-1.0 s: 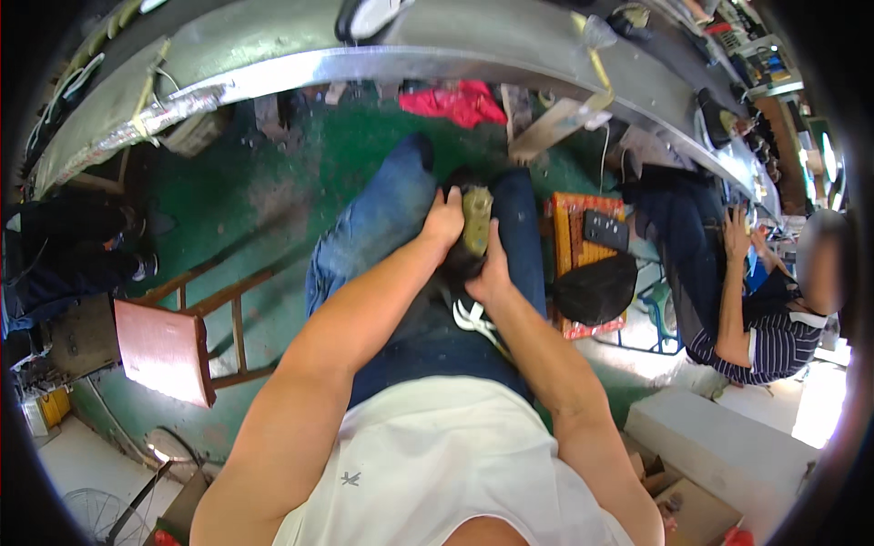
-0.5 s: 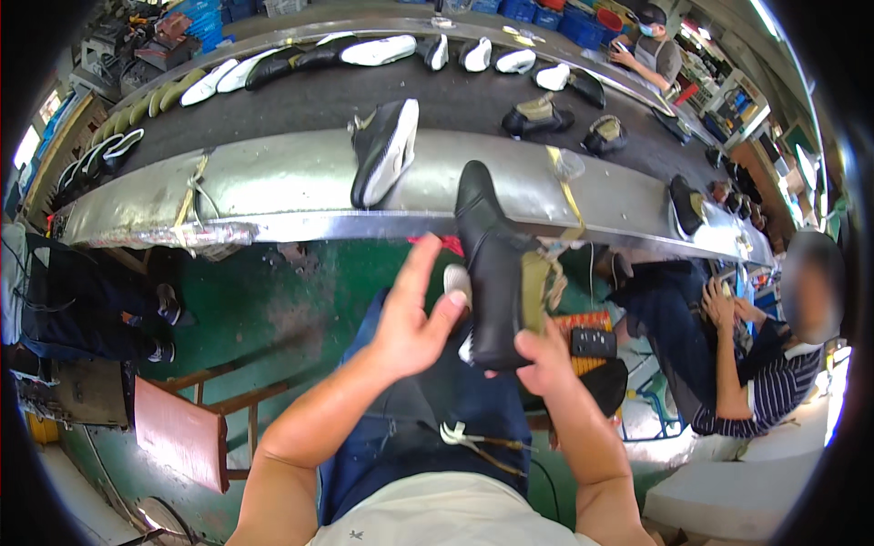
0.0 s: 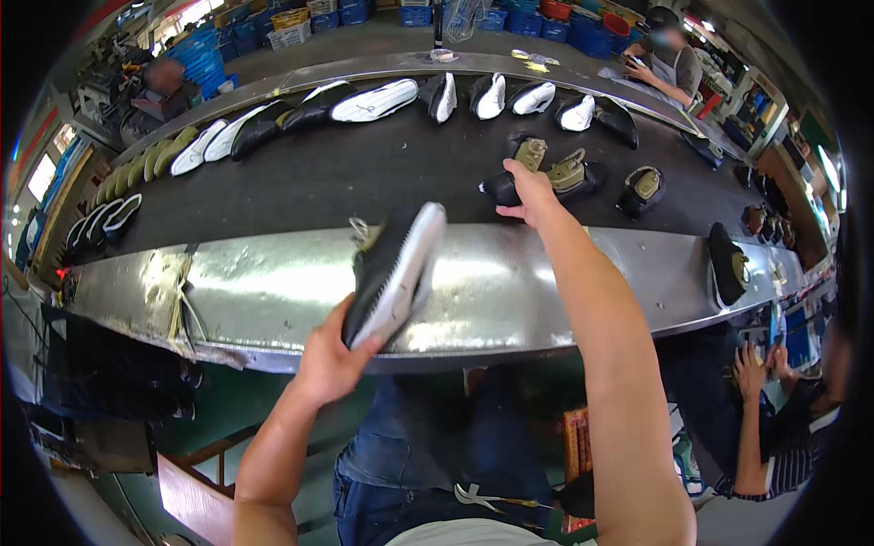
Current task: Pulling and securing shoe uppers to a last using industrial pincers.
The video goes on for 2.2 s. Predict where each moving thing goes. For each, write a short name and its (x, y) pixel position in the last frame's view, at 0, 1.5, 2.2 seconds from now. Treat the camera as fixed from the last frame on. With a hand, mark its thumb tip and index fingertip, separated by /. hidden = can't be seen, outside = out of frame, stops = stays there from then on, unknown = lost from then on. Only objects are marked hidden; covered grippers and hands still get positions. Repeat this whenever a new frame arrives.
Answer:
black shoe with white sole: (393, 276) (452, 290) (452, 290)
pair of white-soled shoes: (463, 96) (456, 108) (247, 278)
metal pincers: (488, 500) hidden (449, 490)
left hand: (382, 339)/(353, 293) (432, 127)/(411, 136) (342, 327)/(317, 266)
right hand: (506, 159)/(503, 170) (636, 260)/(652, 247) (462, 530)/(475, 515)

